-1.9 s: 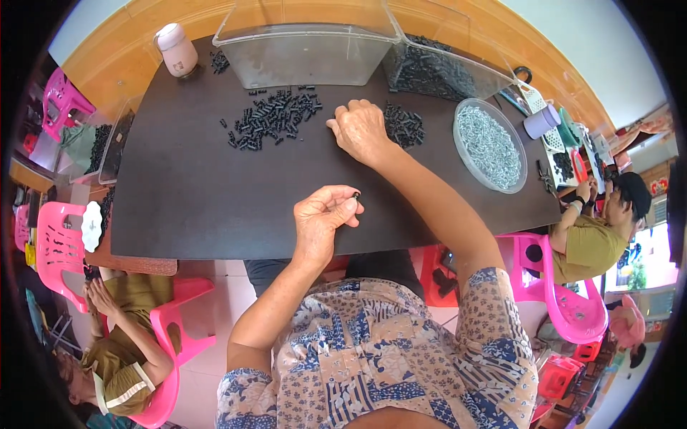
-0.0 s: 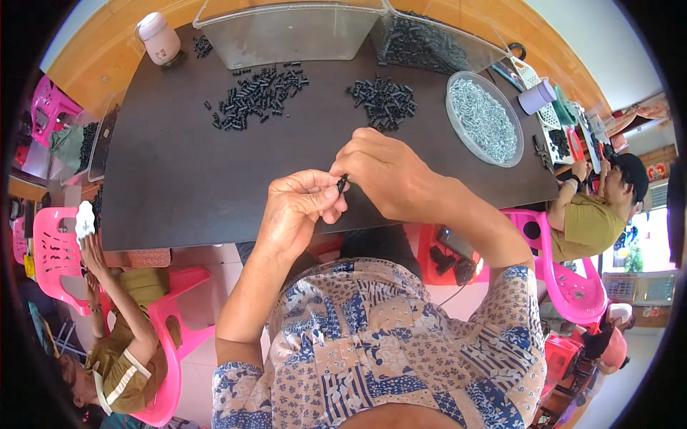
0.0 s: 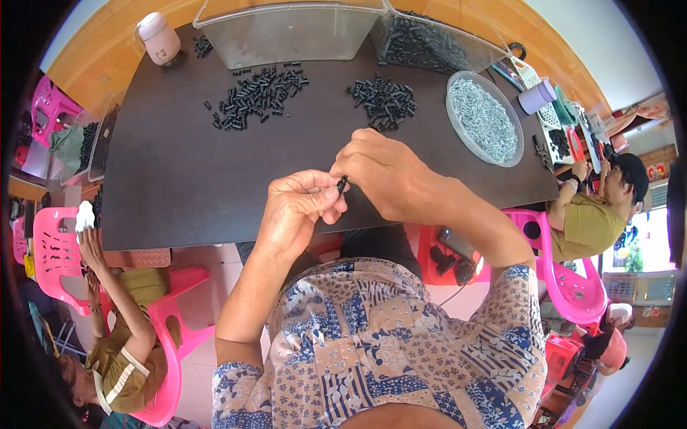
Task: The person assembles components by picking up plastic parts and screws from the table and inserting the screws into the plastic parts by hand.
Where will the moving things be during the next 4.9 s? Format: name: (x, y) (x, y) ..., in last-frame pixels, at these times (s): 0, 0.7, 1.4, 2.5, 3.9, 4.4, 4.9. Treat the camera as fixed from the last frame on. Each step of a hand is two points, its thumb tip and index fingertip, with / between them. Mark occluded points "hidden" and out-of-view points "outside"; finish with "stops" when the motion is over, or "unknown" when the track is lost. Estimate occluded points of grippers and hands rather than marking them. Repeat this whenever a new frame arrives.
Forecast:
black plastic barrel part: (341, 187) (342, 187) (349, 193) (346, 202) hidden hidden hidden
left hand: (335, 188)/(339, 181) (338, 191)/(341, 190) (341, 188)/(347, 190) (340, 198)/(353, 204) (352, 112)/(354, 104) (379, 142)/(377, 137) (359, 144)/(357, 140)
right hand: (355, 183)/(341, 174) (351, 192)/(344, 175) (349, 201)/(349, 175) (349, 208)/(351, 189) (424, 8)/(431, 6) (415, 94)/(415, 87) (420, 148)/(420, 140)

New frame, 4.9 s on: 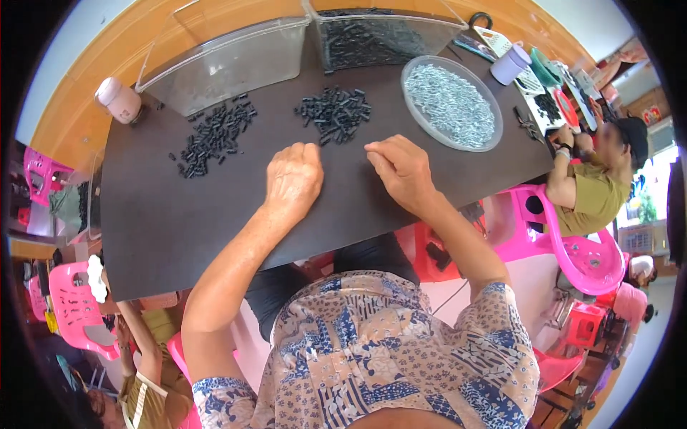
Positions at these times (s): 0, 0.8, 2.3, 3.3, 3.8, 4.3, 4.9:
small silver screw: hidden hidden (337, 166) (315, 191) hidden hidden hidden
left hand: (315, 165)/(311, 161) (310, 200)/(308, 194) (317, 188)/(317, 176) (316, 202)/(315, 192) (306, 203)/(308, 195) stops
right hand: (375, 155)/(373, 147) (422, 107)/(426, 107) (343, 161)/(341, 153) (327, 192)/(323, 185) (331, 198)/(321, 189) (354, 132)/(345, 127) (342, 145)/(344, 137)

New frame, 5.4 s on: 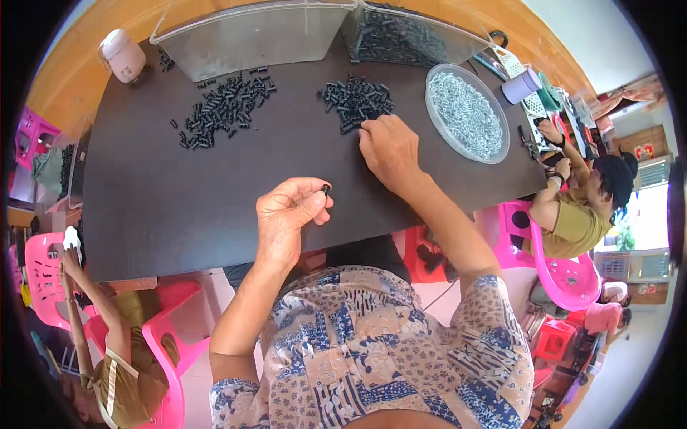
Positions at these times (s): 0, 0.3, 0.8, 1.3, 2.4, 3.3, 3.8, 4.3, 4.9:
small black plastic insert: hidden (351, 154) (337, 184) (334, 188) hidden hidden hidden hidden hidden
left hand: (323, 193)/(325, 184) (324, 190)/(327, 182) (325, 193)/(326, 184) (326, 198)/(327, 189) (320, 183)/(325, 182) (317, 181)/(324, 178) (312, 193)/(331, 203) (316, 194)/(328, 203) (304, 111)/(309, 91)
right hand: (365, 135)/(369, 135) (361, 153)/(356, 148) (349, 181)/(340, 177) (342, 186)/(338, 186) (340, 194)/(337, 171) (325, 195)/(328, 171) (329, 201)/(333, 181) (329, 196)/(328, 175) (409, 1)/outside

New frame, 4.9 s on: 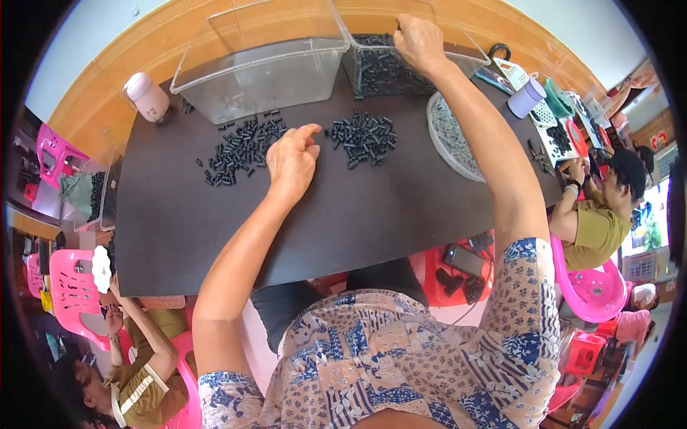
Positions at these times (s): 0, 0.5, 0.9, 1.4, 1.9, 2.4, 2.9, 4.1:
black plastic barrel part: hidden hidden hidden (321, 146) (336, 204) (344, 218) (347, 217) hidden
small silver screw: hidden hidden hidden hidden hidden hidden (449, 140) (347, 182)
left hand: (313, 149)/(315, 131) (330, 141)/(331, 126) (334, 143)/(337, 134) (320, 153)/(318, 144) (338, 210)/(334, 198) (345, 225)/(343, 214) (350, 223)/(347, 213) (337, 176)/(338, 171)
right hand: (397, 32)/(398, 23) (383, 65)/(386, 55) (398, 113)/(398, 106) (445, 134)/(445, 128) (448, 135)/(446, 135) (452, 131)/(453, 132) (453, 138)/(450, 130) (355, 181)/(354, 165)

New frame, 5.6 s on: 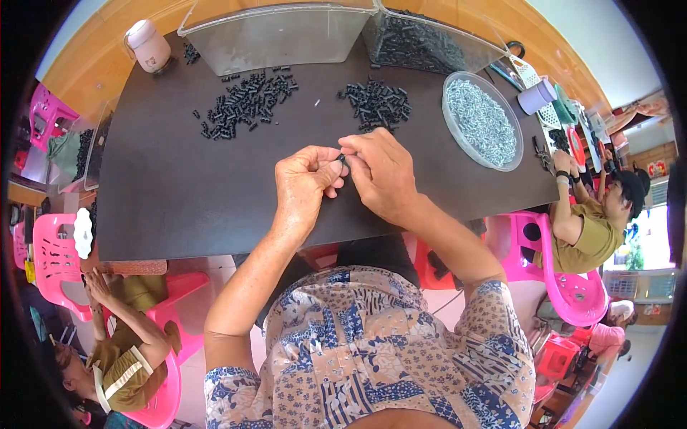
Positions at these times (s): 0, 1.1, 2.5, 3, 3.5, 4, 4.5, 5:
black plastic barrel part: (341, 159) (334, 161) (332, 168) (332, 177) (332, 166) (332, 167) (334, 174) (326, 177)
left hand: (340, 163)/(342, 155) (334, 166)/(334, 158) (329, 172)/(330, 163) (329, 178)/(331, 173) (327, 173)/(328, 165) (328, 172)/(329, 166) (329, 176)/(332, 173) (318, 172)/(326, 171)
right hand: (357, 158)/(348, 142) (338, 104)/(338, 103) (342, 157)/(341, 158) (340, 171)/(338, 168) (345, 164)/(340, 151) (338, 182)/(341, 161) (338, 183)/(340, 169) (331, 186)/(332, 161)

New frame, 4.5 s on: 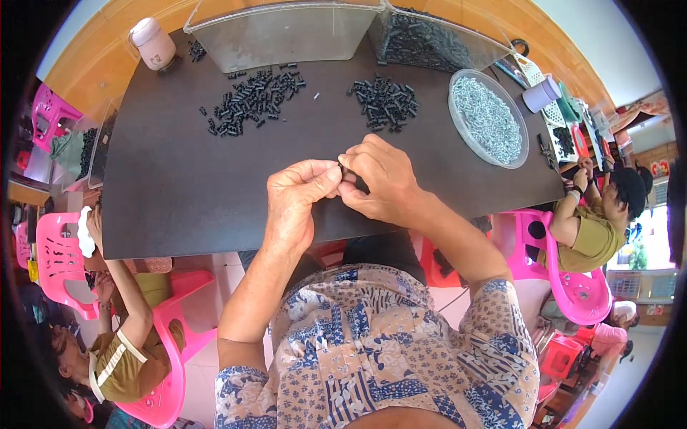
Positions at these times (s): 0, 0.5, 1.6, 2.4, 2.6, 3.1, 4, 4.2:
black plastic barrel part: (342, 169) (334, 173) (380, 145) hidden hidden hidden hidden hidden
small silver screw: (317, 95) (317, 95) (317, 95) hidden hidden hidden hidden (310, 134)
black plastic barrel part: hidden hidden hidden hidden (349, 108) (318, 148) (308, 155) (305, 157)
left hand: (337, 172)/(340, 169) (327, 167)/(334, 167) (331, 166)/(336, 160) (341, 96)/(338, 91) (344, 110)/(343, 107) (314, 151)/(316, 143) unknown
right hand: (347, 179)/(349, 165) (339, 182)/(340, 157) (385, 153)/(385, 130) (430, 10)/(430, 5) (423, 4)/outside (329, 91)/(326, 86) (311, 99)/(313, 96) (324, 134)/(325, 128)

